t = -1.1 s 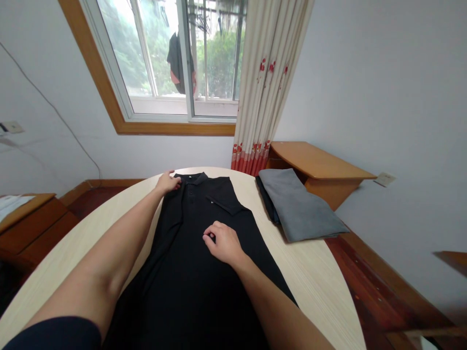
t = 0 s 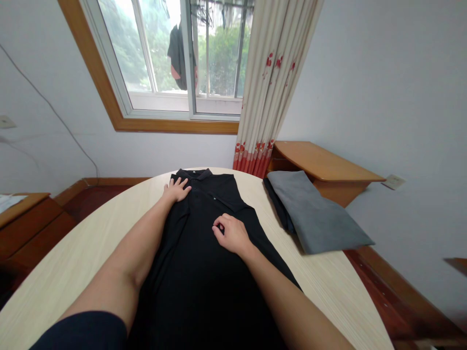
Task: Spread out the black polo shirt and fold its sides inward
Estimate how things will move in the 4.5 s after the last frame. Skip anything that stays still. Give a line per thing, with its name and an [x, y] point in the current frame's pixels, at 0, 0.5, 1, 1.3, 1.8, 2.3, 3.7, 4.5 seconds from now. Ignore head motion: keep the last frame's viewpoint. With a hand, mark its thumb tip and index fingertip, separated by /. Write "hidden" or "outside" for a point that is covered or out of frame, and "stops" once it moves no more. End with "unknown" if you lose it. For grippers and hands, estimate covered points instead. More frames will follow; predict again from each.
black polo shirt: hidden [203, 253] [198, 269] [201, 299] [206, 314] [210, 296] [211, 283] [212, 281]
right hand: [214, 228]/[215, 229] [214, 224]/[215, 225] [213, 254]/[212, 237] [214, 301]/[212, 266] [215, 307]/[208, 283] [211, 347]/[190, 339] outside/[140, 340] [179, 320]/[177, 275]

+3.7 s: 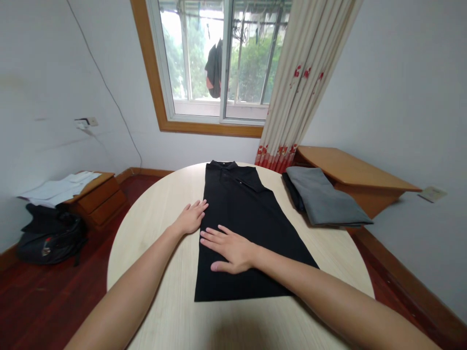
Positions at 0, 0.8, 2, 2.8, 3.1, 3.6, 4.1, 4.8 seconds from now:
black polo shirt: [239, 226] [240, 226] [244, 220] [243, 226] [240, 227] [247, 233] [245, 230] [241, 226]
left hand: [203, 213]/[209, 205] [204, 213]/[209, 205] [224, 174]/[218, 169] [225, 211]/[223, 200] [226, 216]/[223, 205] stops
right hand: [210, 271]/[199, 242] [220, 239]/[217, 220] [217, 258]/[210, 230] [215, 261]/[208, 236] [254, 207]/[251, 207] [263, 186]/[270, 188] unknown

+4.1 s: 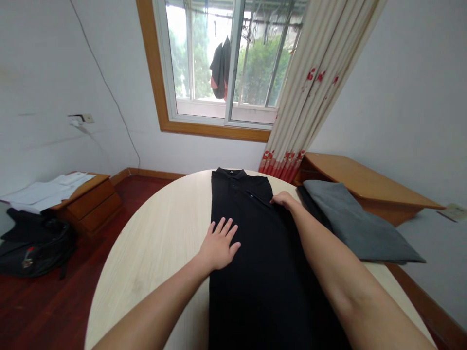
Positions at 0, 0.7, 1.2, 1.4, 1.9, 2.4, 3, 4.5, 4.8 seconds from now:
black polo shirt: [257, 253] [253, 247] [247, 244] [247, 243] [250, 244] [255, 258] [254, 263] [242, 265] [242, 267]
left hand: [241, 243]/[238, 227] [241, 243]/[239, 226] [242, 243]/[239, 226] [241, 243]/[239, 226] [241, 243]/[238, 226] [239, 243]/[237, 226] [236, 242]/[232, 226] [278, 308]/[270, 302] [280, 297]/[272, 292]

